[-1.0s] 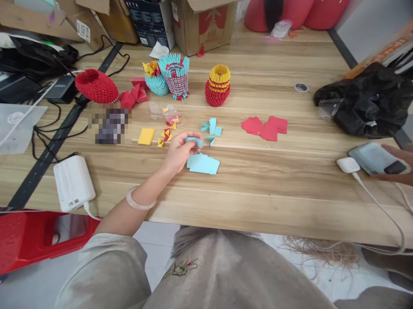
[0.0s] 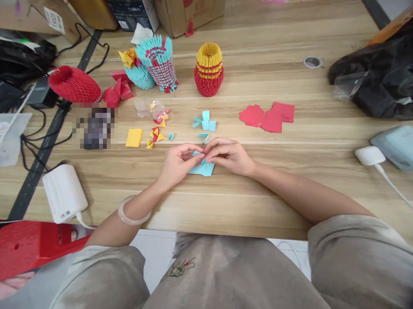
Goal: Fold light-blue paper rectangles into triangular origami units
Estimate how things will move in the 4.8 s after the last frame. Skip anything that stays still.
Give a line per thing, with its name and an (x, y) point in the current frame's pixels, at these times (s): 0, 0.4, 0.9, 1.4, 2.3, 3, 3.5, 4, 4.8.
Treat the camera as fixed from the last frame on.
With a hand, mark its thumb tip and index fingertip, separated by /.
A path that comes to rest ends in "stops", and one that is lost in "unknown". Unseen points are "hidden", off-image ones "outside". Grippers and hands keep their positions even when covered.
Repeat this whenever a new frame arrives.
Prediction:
right hand: (208, 162)/(205, 162) (207, 160)/(208, 160) (209, 157)/(210, 156) (208, 160)/(208, 155) (210, 154)/(210, 151) (211, 154)/(212, 152) (211, 154)/(210, 153) stops

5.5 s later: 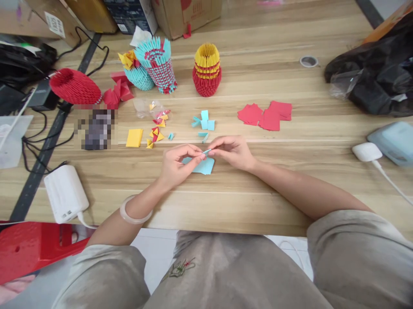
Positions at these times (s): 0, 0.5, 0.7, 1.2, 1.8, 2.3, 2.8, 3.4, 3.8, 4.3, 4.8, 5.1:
light-blue paper rectangle: (206, 152) (215, 134) stops
light-blue paper rectangle: hidden hidden (190, 161) (187, 159) (198, 163) (205, 157) (205, 157) (206, 157) (206, 157) (209, 150) stops
left hand: (206, 158)/(201, 160) (205, 173)/(204, 153) (199, 174)/(201, 157) (197, 165)/(195, 155) (207, 157)/(200, 154) (208, 158)/(204, 151) stops
right hand: (209, 154)/(209, 150) (215, 136)/(224, 136) (217, 131)/(221, 132) (215, 133)/(218, 138) (205, 165)/(205, 166) (207, 153)/(209, 163) (208, 153)/(211, 164) (209, 151)/(211, 164) (209, 150)/(211, 165) (207, 150)/(209, 161) (204, 160)/(204, 166) (203, 163)/(205, 169)

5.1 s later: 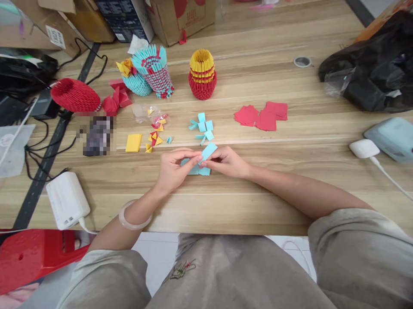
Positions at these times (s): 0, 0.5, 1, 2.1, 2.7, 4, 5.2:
light-blue paper rectangle: (207, 153) (195, 155) (200, 159) (202, 164) (201, 157) (203, 156) (216, 140)
left hand: (203, 158)/(204, 155) (201, 158)/(198, 151) (197, 155)/(198, 156) (202, 160)/(200, 163) (200, 161)/(201, 155) (201, 160)/(198, 163) (183, 159)/(178, 164)
right hand: (200, 165)/(203, 171) (205, 155)/(207, 160) (205, 159)/(202, 161) (204, 165)/(203, 164) (206, 159)/(205, 156) (207, 156)/(207, 156) (221, 125)/(216, 135)

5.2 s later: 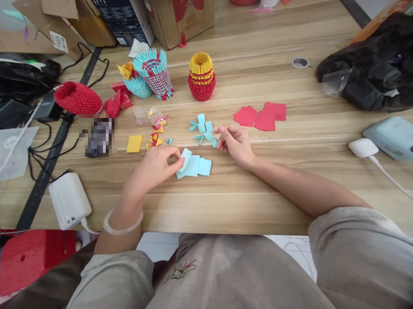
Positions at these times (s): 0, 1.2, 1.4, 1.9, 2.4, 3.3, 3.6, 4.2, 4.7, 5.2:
light-blue paper rectangle: (185, 161) (201, 158) (201, 158) (201, 158) (201, 159) (200, 158) (200, 158) (201, 159) (200, 159) (204, 155)
left hand: (184, 159)/(179, 164) (203, 159)/(199, 153) (202, 158)/(200, 152) (202, 158)/(202, 150) (203, 158)/(202, 151) (203, 158)/(201, 151) (202, 158)/(202, 151) (201, 158)/(202, 150) (202, 158)/(204, 151) (202, 159)/(203, 156)
right hand: (221, 126)/(216, 136) (204, 157)/(207, 160) (204, 157)/(206, 161) (204, 157)/(206, 161) (203, 156)/(207, 161) (204, 155)/(206, 160) (204, 155)/(206, 160) (204, 153)/(206, 159) (204, 154)/(207, 162) (207, 149)/(212, 158)

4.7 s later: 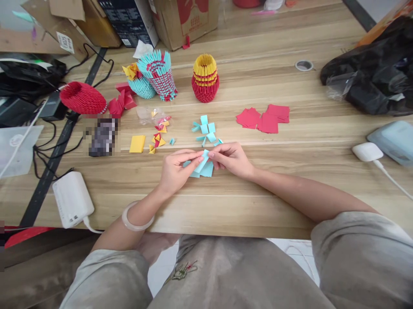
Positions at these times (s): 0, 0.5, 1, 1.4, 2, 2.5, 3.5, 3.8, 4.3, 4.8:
light-blue paper rectangle: (203, 160) (206, 156) (207, 154) (208, 151) (206, 160) (202, 157) (204, 165) (203, 159) (206, 157) (206, 158)
left hand: (204, 160)/(206, 152) (205, 161)/(205, 157) (204, 160)/(205, 155) (204, 159)/(204, 156) (208, 164)/(205, 147) (198, 157)/(199, 156) (203, 162)/(202, 165) (204, 163)/(204, 159) stops
right hand: (207, 155)/(209, 163) (210, 150)/(214, 160) (208, 154)/(213, 161) (205, 158)/(208, 164) (203, 168)/(209, 172) (209, 157)/(213, 158) (206, 168)/(205, 163) (208, 162)/(208, 160) (209, 160)/(212, 158) (210, 160)/(214, 159)

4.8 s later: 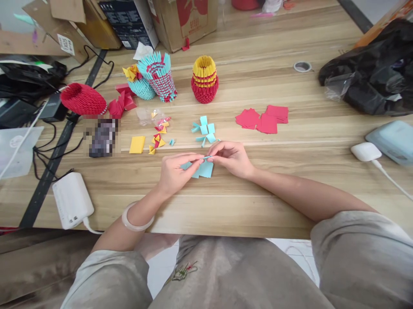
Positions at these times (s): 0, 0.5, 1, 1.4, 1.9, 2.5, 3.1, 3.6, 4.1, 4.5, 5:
light-blue paper rectangle: (206, 158) (206, 159) (216, 143) (208, 152) (208, 152) hidden hidden hidden hidden hidden hidden
light-blue paper rectangle: hidden hidden hidden (190, 168) (193, 162) (205, 153) (202, 157) (201, 155) (201, 155) (205, 157) (205, 156)
left hand: (203, 161)/(206, 159) (203, 162)/(202, 165) (197, 179)/(198, 158) (195, 178)/(198, 163) (196, 159)/(196, 159) (205, 167)/(205, 166) (209, 174)/(206, 164) (200, 160)/(207, 160) (198, 155)/(200, 154) (203, 160)/(207, 158) (205, 163)/(202, 150)
right hand: (210, 161)/(214, 159) (208, 161)/(211, 161) (217, 136)/(218, 135) (216, 135)/(213, 129) (211, 154)/(209, 154) (207, 159)/(204, 151) (206, 164)/(208, 154) (206, 160)/(210, 155) stops

